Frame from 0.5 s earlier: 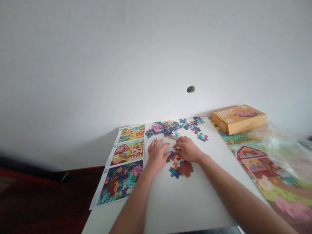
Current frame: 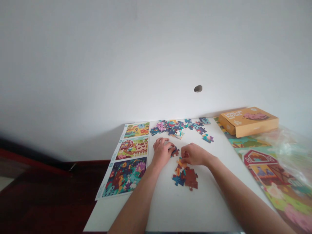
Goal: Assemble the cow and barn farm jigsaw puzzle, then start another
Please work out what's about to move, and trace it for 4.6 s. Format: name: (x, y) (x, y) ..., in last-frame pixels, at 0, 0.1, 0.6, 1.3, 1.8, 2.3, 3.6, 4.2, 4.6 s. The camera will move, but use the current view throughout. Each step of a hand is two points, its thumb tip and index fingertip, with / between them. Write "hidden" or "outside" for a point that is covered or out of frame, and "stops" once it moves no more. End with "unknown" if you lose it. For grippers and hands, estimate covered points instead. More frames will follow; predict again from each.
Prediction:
dark navy puzzle piece with brown edge: (175, 151) (176, 151) (177, 149) (177, 149) (176, 150) (175, 149) (177, 144) stops
reddish-brown bear head puzzle piece: hidden hidden hidden hidden (188, 160) (184, 153) (179, 153) stops
left hand: (174, 148)/(174, 147) (175, 148)/(174, 146) (174, 151)/(177, 150) (174, 149)/(176, 149) (177, 155)/(179, 148) (170, 151)/(176, 146) (172, 147)/(176, 145) stops
right hand: (184, 160)/(184, 159) (183, 160)/(182, 158) (185, 161)/(185, 154) (187, 168)/(186, 160) (188, 166)/(188, 164) (186, 149)/(185, 145) (180, 156)/(178, 149) (185, 149)/(181, 146) (183, 149)/(180, 146)

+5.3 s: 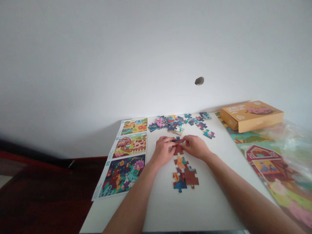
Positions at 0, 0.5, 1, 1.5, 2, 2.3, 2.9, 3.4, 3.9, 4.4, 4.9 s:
reddish-brown bear head puzzle piece: (178, 148) (179, 148) (175, 147) (176, 149) (177, 150) (174, 149) (176, 153) (178, 156) (176, 152) stops
orange and teal puzzle piece: (181, 163) (181, 163) (185, 162) (201, 158) stops
blue, orange and brown puzzle piece: (179, 181) (179, 181) (179, 181) (179, 181) (186, 169) (186, 160) (187, 151) (189, 148) (187, 150) stops
left hand: (174, 147)/(178, 146) (174, 148)/(178, 143) (171, 145)/(177, 143) (169, 148)/(177, 145) (174, 149)/(178, 144) (172, 148)/(176, 143) (174, 153)/(181, 148) (176, 156)/(182, 151) (175, 150)/(177, 145) stops
right hand: (183, 145)/(182, 144) (181, 150)/(179, 150) (185, 164)/(181, 159) (198, 154)/(192, 151) (189, 167)/(187, 156) (190, 157)/(189, 149) (186, 143)/(191, 143) (187, 145)/(186, 144) (185, 148)/(183, 148) (186, 157)/(183, 150) (186, 156)/(184, 150)

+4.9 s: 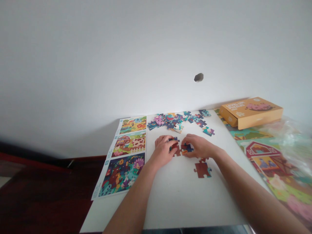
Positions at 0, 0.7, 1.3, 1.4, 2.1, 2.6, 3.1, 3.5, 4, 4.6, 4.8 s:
dark navy puzzle piece with brown edge: (175, 140) (175, 139) (174, 139) (175, 141) (173, 140) (170, 137) (167, 136) (169, 137) (170, 137) stops
reddish-brown bear head puzzle piece: (176, 150) (175, 149) (175, 149) (175, 148) (174, 149) (172, 146) (170, 145) (171, 145) (172, 147) stops
orange and teal puzzle piece: (202, 159) (202, 159) (202, 159) (202, 159) (202, 159) (190, 158) (186, 157) (185, 156) stops
blue, orange and brown puzzle piece: (187, 148) (184, 150) (183, 150) (184, 150) (183, 148) (180, 144) (177, 142) (179, 143) stops
left hand: (175, 148)/(179, 143) (175, 148)/(178, 143) (176, 147)/(179, 147) (178, 150)/(181, 149) (178, 150)/(181, 149) (174, 147)/(178, 145) (172, 145)/(175, 143) (175, 147)/(177, 144) (176, 148)/(179, 146) stops
right hand: (186, 154)/(183, 147) (183, 154)/(181, 148) (185, 146)/(184, 144) (187, 142)/(186, 143) (197, 140)/(200, 138) (187, 154)/(191, 146) (187, 161)/(186, 153) (185, 161)/(185, 154) (186, 160)/(185, 154) (185, 158)/(185, 153) (186, 157)/(185, 152)

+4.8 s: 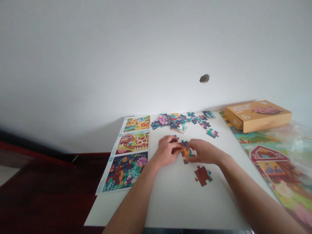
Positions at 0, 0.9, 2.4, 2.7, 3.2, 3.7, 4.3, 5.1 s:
brown puzzle piece with teal corner: (203, 175) (204, 175) (179, 171) (179, 172) (189, 157) (186, 157) (180, 158) (180, 158)
left hand: (179, 150)/(183, 148) (178, 149)/(182, 145) (169, 143)/(176, 141) stops
right hand: (189, 158)/(188, 152) (203, 167)/(201, 158) (182, 178)/(179, 169) (179, 177)/(178, 166) (186, 156)/(192, 155) (186, 165)/(185, 155) (183, 165)/(182, 154) (189, 142)/(183, 140)

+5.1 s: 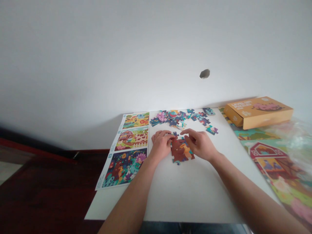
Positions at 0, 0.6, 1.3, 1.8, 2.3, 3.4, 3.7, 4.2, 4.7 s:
orange and teal puzzle piece: (188, 153) (188, 153) (188, 153) (188, 153) (188, 153) (191, 159) stops
blue, orange and brown puzzle piece: (184, 143) (184, 143) (184, 143) (184, 143) (184, 143) (188, 147) stops
brown puzzle piece with teal corner: (178, 155) (178, 154) (179, 154) (179, 154) (179, 154) (180, 160) stops
white and turquoise puzzle piece: (182, 125) (182, 125) (182, 125) (182, 125) (182, 125) (188, 123) hidden hidden hidden
left hand: (169, 140)/(175, 138) (170, 140)/(175, 138) (175, 146)/(177, 137) (175, 147)/(177, 137) (175, 147)/(177, 138) (177, 151)/(181, 141) (178, 148)/(181, 141) (179, 141)/(178, 131) (176, 140)/(175, 132)
right hand: (188, 138)/(182, 137) (186, 150)/(178, 148) (187, 157)/(179, 148) (189, 147)/(181, 146) (193, 146)/(185, 147) (188, 124)/(187, 121) (186, 126)/(184, 119) (180, 130)/(178, 125) (182, 130)/(178, 125)

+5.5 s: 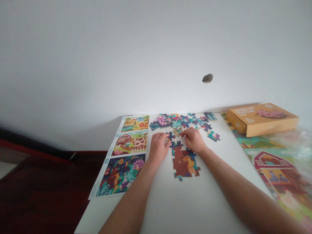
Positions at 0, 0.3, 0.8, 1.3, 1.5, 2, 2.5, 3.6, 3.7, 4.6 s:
dark blue and purple puzzle piece: (171, 135) (171, 136) (177, 138) (183, 137) (183, 137) (183, 138) (183, 145) stops
left hand: (168, 141)/(170, 137) (167, 141)/(170, 133) (173, 141)/(176, 134) (174, 147)/(178, 138) (173, 148)/(179, 138) (171, 147)/(178, 138) (170, 148)/(178, 140) (170, 147)/(177, 146) stops
right hand: (189, 138)/(179, 137) (187, 137)/(179, 135) (181, 137)/(178, 133) (187, 138)/(182, 132) (185, 138)/(185, 136) (186, 137)/(184, 134) (186, 141)/(185, 141) (187, 146)/(182, 144) (186, 148)/(182, 150) (188, 143)/(184, 146)

